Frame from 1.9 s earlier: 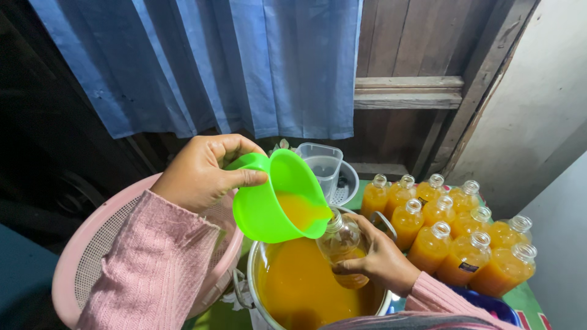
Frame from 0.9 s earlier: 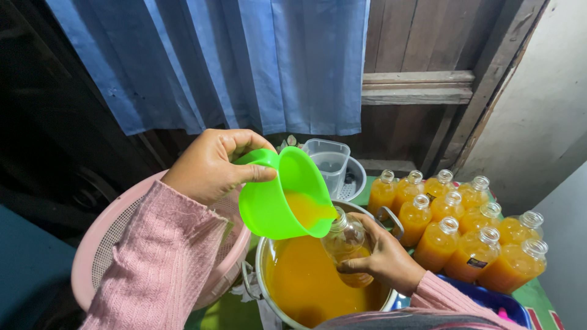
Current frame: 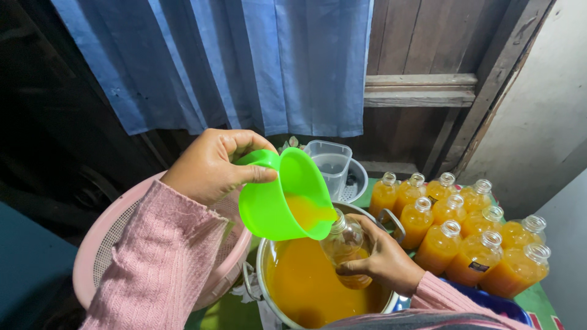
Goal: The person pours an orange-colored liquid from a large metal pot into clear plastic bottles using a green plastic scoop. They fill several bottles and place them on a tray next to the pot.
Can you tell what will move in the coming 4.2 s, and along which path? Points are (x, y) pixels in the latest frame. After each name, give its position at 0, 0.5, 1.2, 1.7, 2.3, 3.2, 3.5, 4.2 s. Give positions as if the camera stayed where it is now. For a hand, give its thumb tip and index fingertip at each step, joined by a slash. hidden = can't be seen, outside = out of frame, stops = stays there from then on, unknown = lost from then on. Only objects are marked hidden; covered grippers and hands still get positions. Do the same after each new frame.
green plastic scoop: (284, 194) (282, 197) (281, 199) (278, 201) (279, 201) (282, 213) (282, 215) (290, 201)
clear plastic bottle: (348, 248) (345, 249) (344, 250) (341, 251) (341, 252) (339, 262) (339, 264) (343, 258)
left hand: (276, 176)/(278, 161) (273, 177)/(275, 164) (272, 179)/(274, 165) (274, 181)/(276, 167) (275, 181)/(277, 168) (285, 198)/(287, 186) (285, 199)/(287, 186) (273, 184)/(272, 174)
right hand: (342, 270)/(341, 219) (339, 271)/(339, 221) (338, 271)/(335, 218) (337, 274)/(333, 221) (336, 275)/(332, 221) (333, 283)/(332, 232) (334, 284)/(332, 235) (337, 271)/(337, 232)

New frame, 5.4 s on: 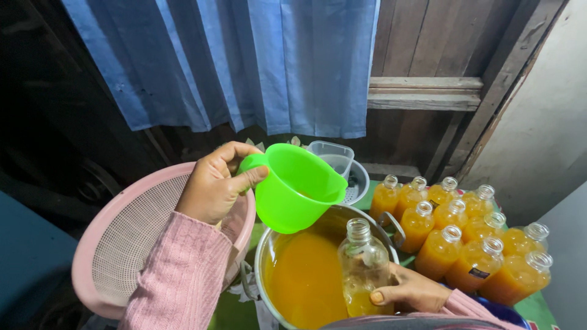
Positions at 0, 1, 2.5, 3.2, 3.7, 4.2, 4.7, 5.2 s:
clear plastic bottle: (365, 270) (361, 232) (347, 240) (346, 241) (345, 243) stops
left hand: (266, 169)/(264, 159) (284, 165)/(286, 153) (295, 157)/(297, 148) (299, 157)/(304, 148) (305, 158)/(308, 150) (311, 162)/(316, 146) (322, 167)/(327, 146) (326, 171)/(331, 151)
right hand: (375, 296)/(350, 264) (364, 255)/(361, 216) (351, 262)/(348, 222) (349, 264)/(345, 224) (349, 266)/(343, 227) stops

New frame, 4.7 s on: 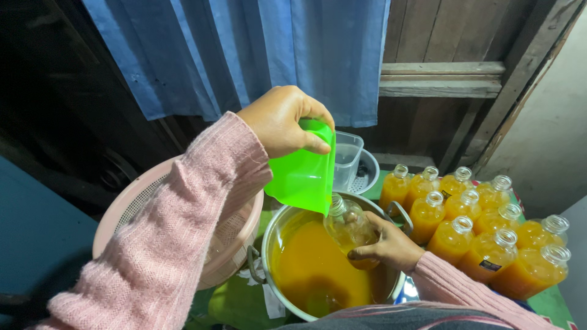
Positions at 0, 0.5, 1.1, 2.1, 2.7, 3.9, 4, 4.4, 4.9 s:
green plastic scoop: (301, 169) (304, 172) (314, 209) (309, 243) (322, 252) (291, 218) (289, 210) (293, 202) (302, 207)
clear plastic bottle: (351, 231) (350, 233) (381, 202) (378, 224) (380, 223) (373, 239) (371, 243) (363, 248) (365, 251)
left hand: (326, 151)/(331, 131) (329, 155)/(335, 136) (299, 210)/(293, 201) (311, 268)/(318, 250) (320, 272)/(328, 258) (272, 209)/(272, 197) (269, 201)/(271, 190) (275, 189)/(277, 176) (287, 192)/(290, 180)
right hand: (354, 255)/(350, 218) (354, 255)/(352, 217) (374, 218)/(381, 199) (370, 243)/(376, 212) (373, 243)/(377, 215) (369, 259)/(372, 221) (367, 264)/(370, 227) (363, 269)/(365, 234) (361, 274)/(365, 237)

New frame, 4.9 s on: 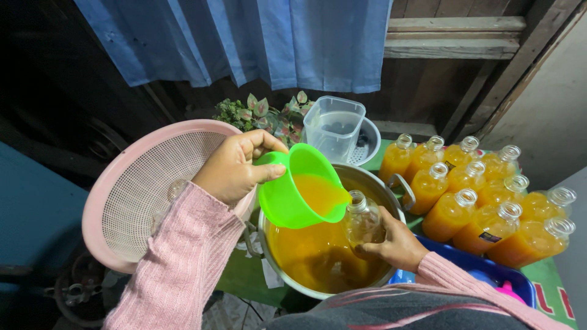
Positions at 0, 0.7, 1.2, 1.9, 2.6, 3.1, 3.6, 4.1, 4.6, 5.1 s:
green plastic scoop: (301, 186) (302, 188) (301, 190) (300, 192) (297, 191) (288, 188) stops
clear plastic bottle: (364, 225) (363, 228) (362, 231) (360, 233) (355, 232) (347, 229) stops
right hand: (360, 248)/(364, 210) (358, 251)/(365, 211) (361, 253)/(366, 213) (360, 256)/(366, 216) (352, 255)/(354, 218) (349, 251)/(349, 210) (347, 250)/(347, 211) (345, 252)/(346, 213) stops

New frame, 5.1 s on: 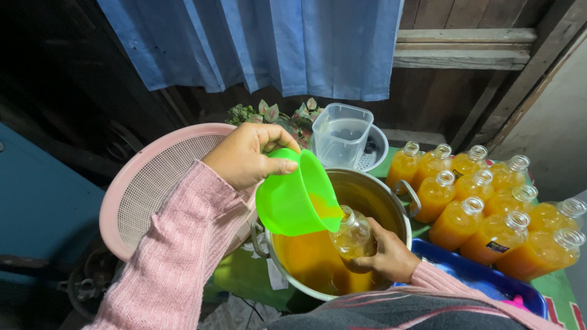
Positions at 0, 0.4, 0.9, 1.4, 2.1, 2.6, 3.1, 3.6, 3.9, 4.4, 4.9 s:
green plastic scoop: (294, 193) (295, 193) (297, 192) (299, 192) (306, 153) (312, 136) stops
clear plastic bottle: (353, 239) (353, 239) (354, 239) (355, 239) (360, 205) (364, 198) (364, 199) (361, 202) stops
left hand: (296, 168)/(299, 156) (298, 167)/(303, 156) (301, 165)/(305, 156) (304, 164)/(307, 155) (306, 123)/(308, 115) (317, 104)/(323, 94) (323, 93)/(328, 84) (321, 93)/(315, 91) (324, 95)/(317, 93) (326, 98)/(321, 94) (331, 99)/(329, 94)
right hand: (354, 263)/(353, 221) (353, 264)/(353, 221) (354, 265)/(353, 222) (355, 264)/(355, 224) (362, 231)/(363, 189) (364, 220)/(368, 179) (362, 221)/(365, 182) (361, 225)/(366, 179) (361, 226)/(365, 180) (360, 226)/(364, 184) (359, 228)/(362, 188)

